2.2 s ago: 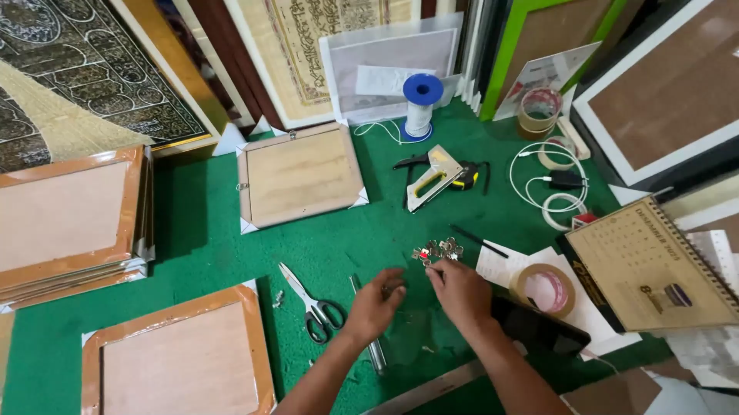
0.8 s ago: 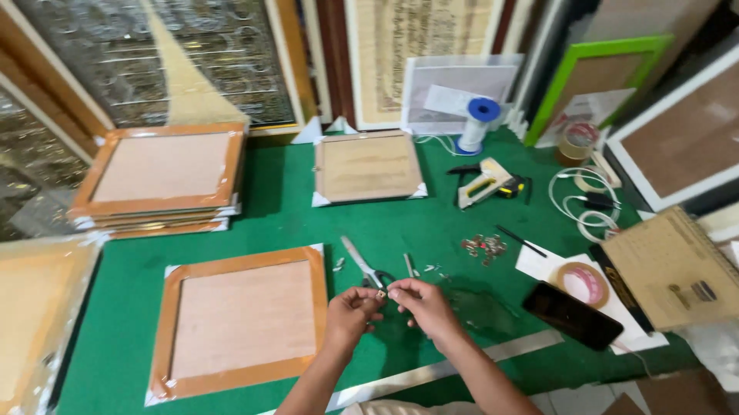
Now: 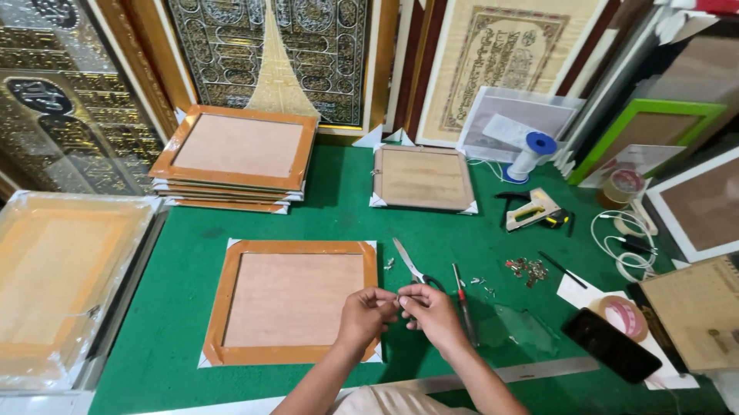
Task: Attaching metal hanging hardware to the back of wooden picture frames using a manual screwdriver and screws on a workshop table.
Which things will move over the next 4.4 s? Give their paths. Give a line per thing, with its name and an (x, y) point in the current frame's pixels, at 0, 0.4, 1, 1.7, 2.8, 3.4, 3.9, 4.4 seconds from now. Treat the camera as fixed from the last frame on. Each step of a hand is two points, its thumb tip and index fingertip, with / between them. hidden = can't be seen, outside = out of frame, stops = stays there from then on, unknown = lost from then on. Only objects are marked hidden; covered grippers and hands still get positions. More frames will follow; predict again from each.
red and black screwdriver: (463, 301) (463, 301) (463, 301) (462, 292) (304, 335) (304, 340) (298, 334) (295, 333)
small metal ring hanger: (396, 300) (416, 297) (430, 301) (379, 295) (287, 348) (288, 351) (299, 343) (297, 344)
left hand: (397, 300)/(395, 300) (415, 302)/(412, 300) (434, 303)/(428, 304) (379, 298)/(378, 298) (285, 354)/(284, 350) (284, 355)/(284, 351) (294, 342)/(297, 337) (297, 346)/(300, 338)
right hand: (402, 300)/(398, 294) (428, 293)/(431, 286) (434, 302)/(437, 291) (462, 308)/(469, 297) (312, 337)/(305, 318) (313, 341)/(307, 325) (312, 328)/(296, 325) (308, 329)/(292, 325)

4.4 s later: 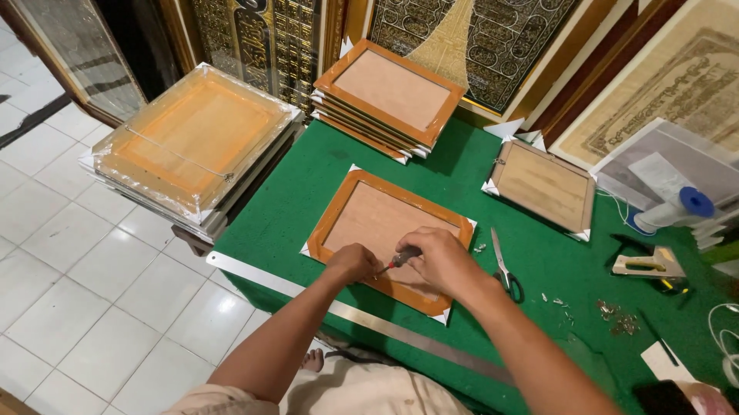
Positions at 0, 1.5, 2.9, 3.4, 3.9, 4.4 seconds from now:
red and black screwdriver: (398, 259) (390, 265) (380, 259) (394, 267) (385, 265) (381, 263)
left hand: (379, 275)/(381, 271) (376, 292)/(371, 280) (379, 323)/(372, 277) (384, 333)/(377, 282) stops
right hand: (410, 262)/(398, 252) (392, 248)/(416, 250) (399, 253)/(383, 260) (391, 264)/(408, 240) (384, 260)/(396, 265) (409, 242)/(384, 262)

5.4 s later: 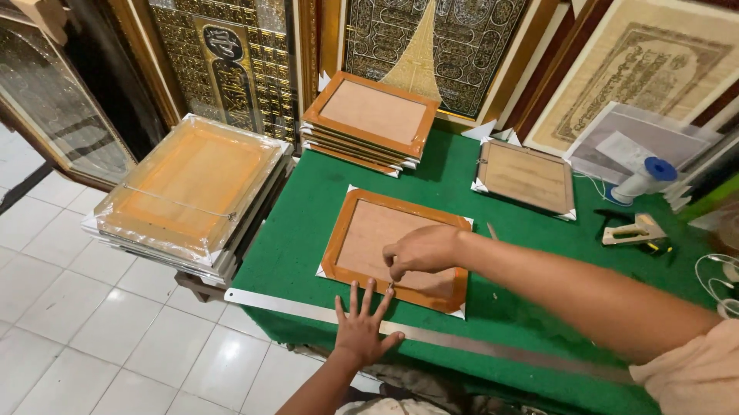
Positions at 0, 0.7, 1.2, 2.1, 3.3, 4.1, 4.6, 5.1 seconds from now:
right hand: (409, 269)/(397, 279) (411, 256)/(398, 272) (397, 243)/(407, 268) (424, 265)/(417, 263) (414, 245)/(395, 267) (408, 248)/(390, 258) (412, 266)/(407, 269) (413, 255)/(391, 276)

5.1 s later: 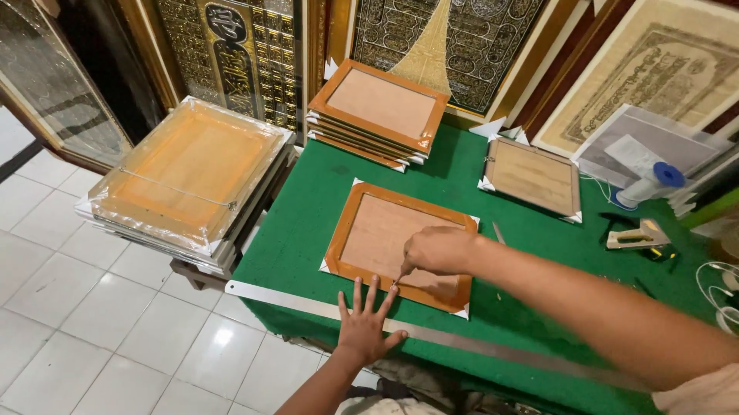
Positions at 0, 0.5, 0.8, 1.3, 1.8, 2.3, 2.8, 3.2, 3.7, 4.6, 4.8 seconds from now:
red and black screwdriver: (404, 270) (408, 267) (404, 270) (406, 267) (408, 269) (467, 231) (446, 205) (448, 233) (458, 288) (461, 329) (466, 330)
small metal ring hanger: (394, 285) (394, 285) (394, 285) (394, 285) (394, 285) (394, 285) (394, 285) (375, 282) (365, 241) (364, 223) (364, 223)
left hand: (409, 333)/(396, 285) (411, 331)/(398, 283) (409, 332)/(396, 285) (410, 332)/(396, 284) (411, 333)/(398, 285) (401, 298)/(389, 283) (403, 294)/(399, 296) (388, 286)/(375, 291) (364, 254)/(359, 253) (341, 294)/(335, 252) (342, 287)/(334, 253)
right hand: (425, 255)/(401, 276) (405, 261)/(421, 244) (423, 258)/(407, 270) (405, 251)/(420, 247) (421, 256)/(420, 270) (461, 263)/(452, 241) (450, 216)/(442, 207) (459, 244)/(448, 232) (456, 300)/(458, 291) (457, 343)/(469, 324) (458, 342)/(469, 326)

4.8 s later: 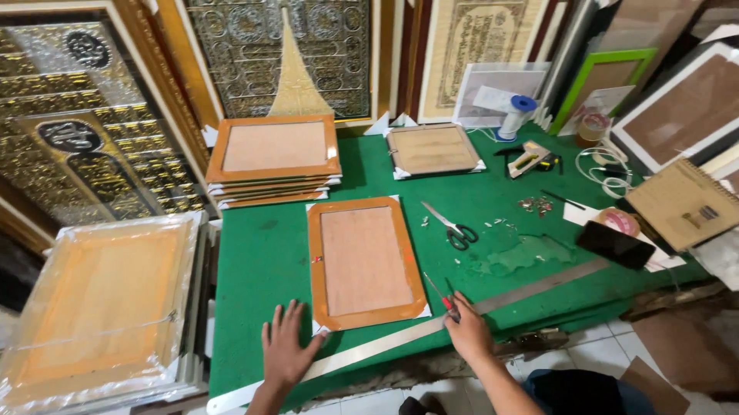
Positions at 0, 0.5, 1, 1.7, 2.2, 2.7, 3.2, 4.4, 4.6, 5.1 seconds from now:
red and black screwdriver: (448, 303) (528, 258) (550, 207) (541, 203) (533, 208) (530, 213) (520, 220) (452, 239) (442, 245) (416, 287)
small metal ring hanger: hidden hidden hidden hidden (523, 216) (508, 230) hidden (436, 259) (430, 268) (400, 320)
left hand: (327, 329)/(304, 302) (399, 266)/(402, 263) (504, 228)/(504, 228) (520, 221)/(520, 220) (527, 212)/(525, 212) (515, 230)/(513, 228) (501, 226)/(502, 228) (437, 262)/(435, 259) (433, 269)/(431, 268) (402, 318)/(400, 321)
right hand: (447, 316)/(449, 298) (517, 267)/(511, 262) (553, 219)/(554, 220) (537, 209)/(532, 214) (525, 220)/(526, 218) (532, 221)/(525, 220) (524, 226)/(529, 227) (445, 256)/(441, 256) (436, 267)/(434, 264) (433, 303)/(419, 289)

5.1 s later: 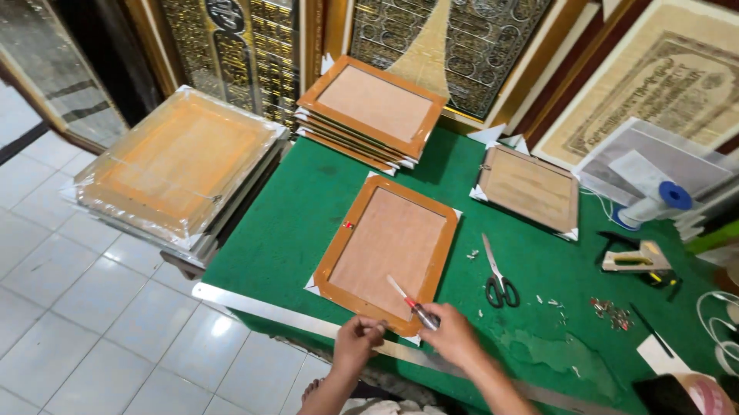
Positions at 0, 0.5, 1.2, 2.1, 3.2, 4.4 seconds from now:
red and black screwdriver: (415, 307) (398, 297) (396, 297) (386, 288) (375, 293) (385, 286)
small metal ring hanger: (380, 326) (360, 298) (359, 295) (365, 304) stops
left hand: (383, 326)/(379, 327) (359, 300)/(354, 304) (359, 298)/(359, 298) (369, 294)/(365, 294) (366, 307)/(364, 309) (369, 308)/(359, 306)
right hand: (421, 333)/(417, 310) (412, 307)/(408, 292) (410, 307)/(406, 293) (400, 285)/(387, 277) (383, 291)/(387, 295) (398, 291)/(371, 261)

